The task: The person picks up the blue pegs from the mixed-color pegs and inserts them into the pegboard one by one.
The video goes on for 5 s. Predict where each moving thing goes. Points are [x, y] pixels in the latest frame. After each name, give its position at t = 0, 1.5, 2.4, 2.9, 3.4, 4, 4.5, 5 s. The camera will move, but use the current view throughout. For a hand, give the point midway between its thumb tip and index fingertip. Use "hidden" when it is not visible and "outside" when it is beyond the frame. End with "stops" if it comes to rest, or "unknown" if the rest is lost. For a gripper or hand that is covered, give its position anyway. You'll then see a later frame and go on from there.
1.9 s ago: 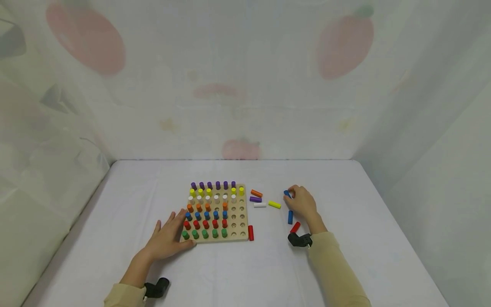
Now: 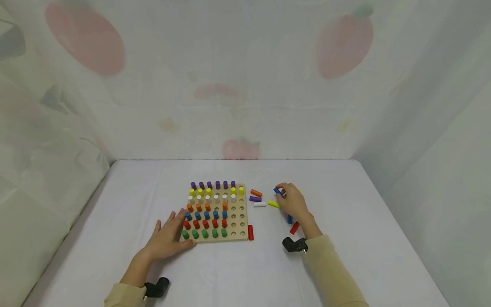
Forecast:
blue peg: [279, 192] [250, 198] [238, 208] [235, 211] stops
right hand: [271, 192] [244, 200] [230, 210] [228, 213] stops

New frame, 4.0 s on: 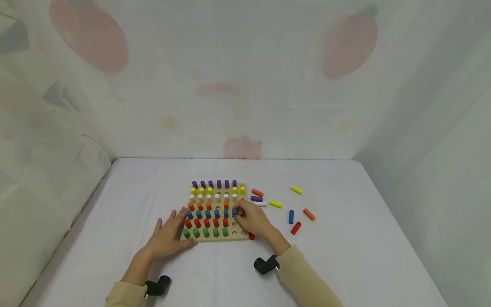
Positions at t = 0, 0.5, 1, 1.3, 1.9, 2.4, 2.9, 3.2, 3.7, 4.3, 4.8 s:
right hand: [228, 214] [228, 214] [227, 213] [229, 209] [245, 206] [268, 202] [280, 207] [284, 212] [285, 216] stops

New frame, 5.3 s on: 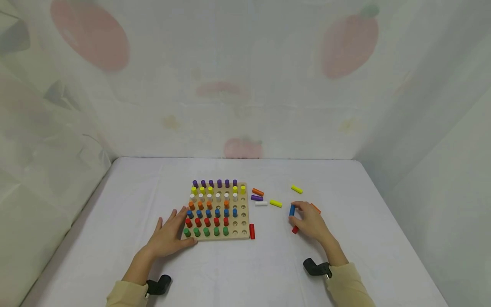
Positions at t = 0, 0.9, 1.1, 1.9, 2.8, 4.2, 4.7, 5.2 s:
blue peg: [292, 210] [283, 202] [281, 202] [277, 204] [263, 206] [245, 210] stops
right hand: [286, 213] [276, 204] [273, 204] [270, 201] [256, 204] [238, 210] stops

